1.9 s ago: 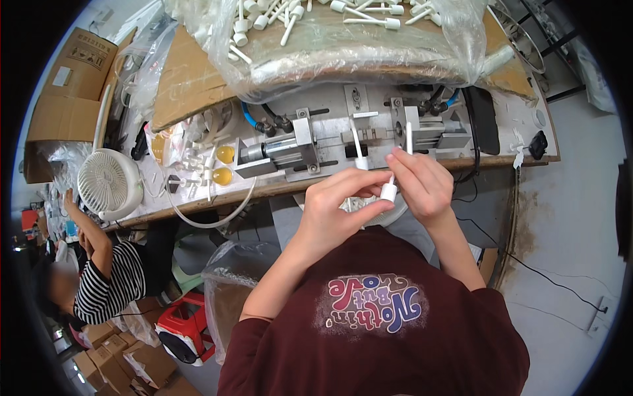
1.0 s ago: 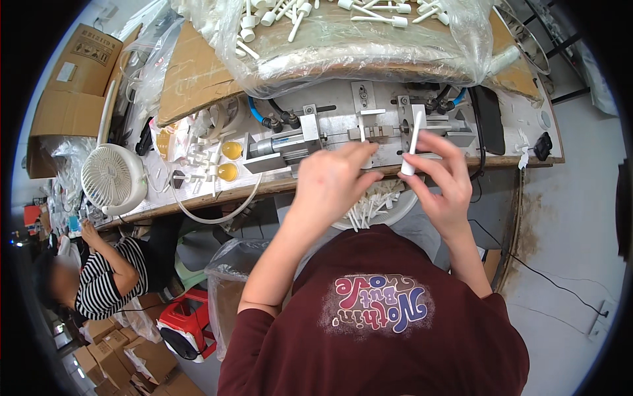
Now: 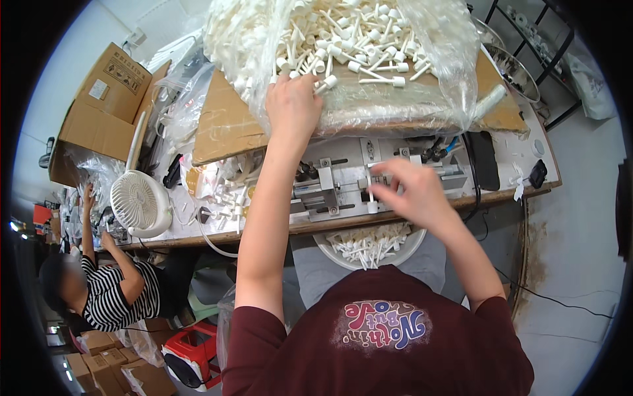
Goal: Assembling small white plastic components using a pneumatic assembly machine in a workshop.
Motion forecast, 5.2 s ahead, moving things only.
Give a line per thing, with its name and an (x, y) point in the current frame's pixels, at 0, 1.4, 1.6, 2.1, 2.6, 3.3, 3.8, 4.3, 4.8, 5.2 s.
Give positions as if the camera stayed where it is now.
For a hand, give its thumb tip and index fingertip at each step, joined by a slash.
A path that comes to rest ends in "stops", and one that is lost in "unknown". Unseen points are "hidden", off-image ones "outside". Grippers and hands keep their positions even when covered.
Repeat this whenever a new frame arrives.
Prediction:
white plastic stem part: hidden (350, 214) (361, 210) (372, 191) (366, 178) (372, 201) hidden hidden hidden hidden
white plastic stem part: hidden hidden hidden hidden hidden (407, 92) (372, 190) (368, 181) (373, 218) hidden
white plastic stem part: hidden hidden hidden hidden hidden (440, 81) (430, 152) (425, 173) (376, 185) (367, 178)
white plastic stem part: hidden hidden hidden (336, 112) (336, 112) (336, 112) (336, 112) (336, 112) (346, 111) (352, 111)
left hand: (310, 94)/(313, 80) (366, 235)/(362, 221) (371, 235)/(369, 219) (371, 222)/(375, 204) (370, 216)/(372, 201) (378, 213)/(374, 182) (373, 221)/(374, 202) (373, 217)/(374, 202) (345, 114)/(346, 98) (357, 119)/(352, 105)
right hand: (374, 184)/(379, 172) (306, 86)/(293, 56) (338, 88)/(314, 64) (388, 71)/(373, 52) (380, 92)/(372, 84) (422, 89)/(417, 89) (418, 156)/(408, 148) (427, 186)/(420, 166) (389, 220)/(385, 209) (381, 215)/(379, 208)

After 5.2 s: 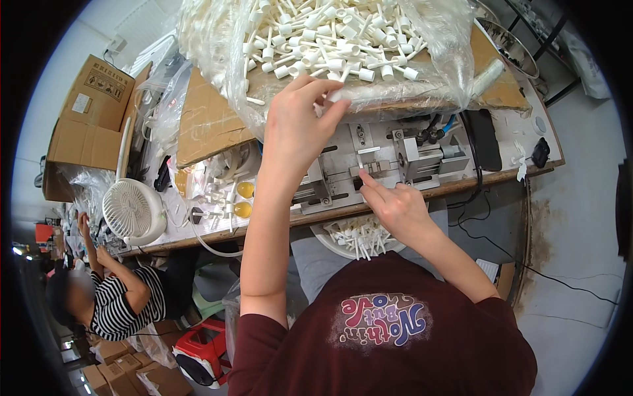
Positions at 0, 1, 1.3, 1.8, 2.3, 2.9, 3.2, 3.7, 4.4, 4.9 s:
white plastic stem part: (336, 95) (361, 164) (362, 163) (367, 187) hidden hidden hidden hidden hidden hidden
white plastic stem part: hidden hidden hidden (393, 97) (367, 185) (362, 167) (365, 186) hidden hidden hidden
white plastic stem part: hidden hidden hidden (407, 114) (445, 173) (429, 192) (408, 201) (361, 170) (366, 181) hidden
white plastic stem part: hidden hidden hidden (409, 250) hidden hidden hidden hidden (403, 232) (400, 235)
left hand: (343, 102)/(337, 88) (366, 204)/(368, 190) (368, 204)/(369, 190) (376, 190)/(359, 156) (366, 208)/(367, 191) (369, 205)/(368, 188) (394, 234)/(402, 217) (366, 205)/(368, 191) (384, 222)/(387, 208) (357, 213)/(345, 238)
right hand: (377, 203)/(375, 196) (347, 66)/(347, 53) (372, 33)/(375, 23) (377, 122)/(392, 147) (427, 161)/(422, 185) (427, 186)/(420, 186) (415, 205)/(408, 205) (402, 225)/(400, 223) (406, 232)/(406, 227) (404, 244)/(411, 238)

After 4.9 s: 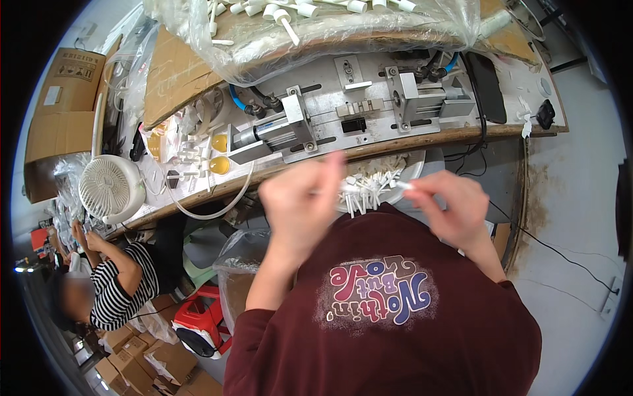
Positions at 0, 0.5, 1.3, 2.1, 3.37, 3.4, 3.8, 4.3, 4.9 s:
white plastic stem part: (401, 184) (395, 205) (356, 134) (349, 104) hidden hidden hidden hidden hidden
white plastic stem part: hidden hidden hidden hidden (408, 83) (408, 85) (391, 142) (351, 113) (354, 121)
white plastic stem part: hidden hidden hidden hidden (454, 113) (455, 114) (437, 117) (436, 112) (391, 145)
white plastic stem part: hidden hidden hidden hidden (441, 79) (441, 81) (402, 124) (425, 97) (412, 127)
left hand: (346, 158)/(334, 189) (369, 167)/(355, 197) (361, 174)/(359, 143) (357, 150)/(359, 133) (352, 146)/(359, 131) (352, 146)/(359, 131) (372, 164)/(380, 135) (358, 155)/(360, 137) (391, 176)/(386, 146)
right hand: (405, 195)/(412, 189) (398, 210)/(404, 202) (392, 57)/(389, 30) outside (431, 101)/(438, 90) (431, 102)/(439, 91) (419, 122)/(415, 113) (426, 114)/(425, 98) (400, 152)/(394, 137)

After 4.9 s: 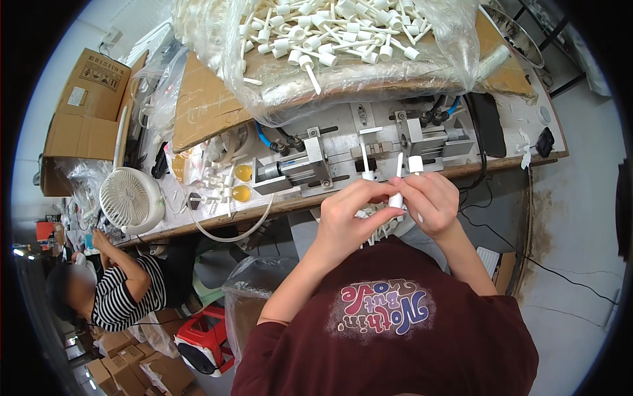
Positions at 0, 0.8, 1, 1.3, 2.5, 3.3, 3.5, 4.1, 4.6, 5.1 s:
white plastic stem part: (398, 184) (364, 153) (368, 162) hidden hidden hidden hidden hidden hidden hidden
white plastic stem part: (416, 168) (418, 174) (381, 170) (358, 152) (364, 146) hidden hidden hidden hidden hidden
bunch of white plastic stem parts: hidden hidden hidden hidden (396, 1) (398, 174) (413, 172) (429, 190) (409, 206) (419, 194)
white plastic stem part: hidden hidden hidden hidden hidden (365, 168) (338, 159) (364, 151) (367, 160) hidden
white plastic stem part: hidden hidden hidden hidden hidden hidden hidden (417, 172) (388, 171) (364, 152)
left hand: (396, 212)/(393, 185) (381, 193)/(378, 171) (385, 201)/(383, 176) (366, 190)/(365, 175) (372, 185)/(372, 171) (361, 179)/(356, 149) (342, 184)/(336, 152) (371, 186)/(371, 171) (392, 208)/(394, 187) (370, 188)/(373, 171)
right hand: (405, 190)/(401, 177) (415, 168)/(413, 170) (386, 149)/(384, 143) (357, 57)/(356, 37) (374, 13)/(396, 16) (375, 185)/(385, 188) (386, 172)/(388, 182) (407, 179)/(400, 199) (388, 204)/(388, 205) (396, 186)/(403, 197)

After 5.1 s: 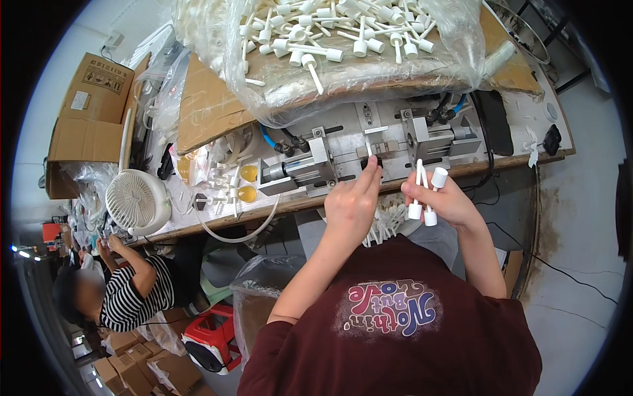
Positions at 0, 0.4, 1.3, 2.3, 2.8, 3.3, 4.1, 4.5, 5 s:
bunch of white plastic stem parts: (425, 193) (426, 186) (433, 183) (438, 181) (374, 155) (367, 146) hidden hidden hidden
white plastic stem part: hidden hidden hidden (368, 150) (370, 189) hidden hidden hidden hidden
white plastic stem part: hidden hidden hidden hidden hidden hidden (372, 103) (382, 169) (368, 149)
white plastic stem part: hidden hidden hidden hidden hidden hidden (326, 46) (307, 103) (327, 148)
left hand: (376, 187)/(379, 170) (392, 202)/(391, 182) (382, 188)/(381, 172) (376, 186)/(375, 171) (298, 83)/(307, 65) (310, 58)/(329, 44) (330, 59)/(341, 41) (311, 110)/(310, 85) (323, 154)/(320, 127)
right hand: (403, 185)/(410, 196) (410, 168)/(414, 185) (414, 168)/(422, 178) (441, 186)/(429, 158) (384, 195)/(386, 184) (380, 183)/(381, 180) (371, 142)/(381, 99) (381, 198)/(386, 180) (379, 182)/(380, 177)

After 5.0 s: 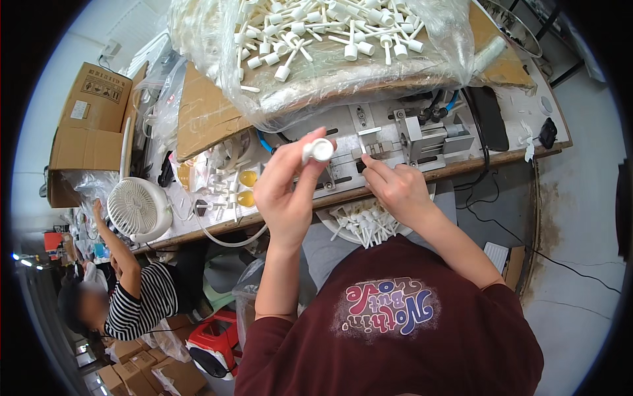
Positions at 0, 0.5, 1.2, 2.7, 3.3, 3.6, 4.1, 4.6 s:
white plastic stem part: (320, 150) (381, 202) (367, 157) hidden hidden hidden hidden hidden
white plastic stem part: hidden hidden (321, 171) (364, 143) hidden hidden hidden hidden
white plastic stem part: hidden hidden hidden (372, 45) (356, 144) (365, 166) (365, 151) (369, 184)
white plastic stem part: hidden hidden hidden hidden (374, 147) (407, 155) (404, 161) (373, 163)
left hand: (317, 157)/(313, 131) (358, 195)/(375, 174) (337, 192)/(318, 147) (374, 186)/(372, 171) (366, 177)/(352, 140) (371, 191)/(372, 168) (367, 187)/(370, 168) (320, 86)/(315, 68)
right hand: (375, 183)/(375, 178) (388, 205)/(381, 183) (382, 193)/(375, 177) (353, 52)/(356, 45) (378, 184)/(368, 164) (397, 180)/(400, 159) (399, 190)/(403, 174) (385, 195)/(380, 181)

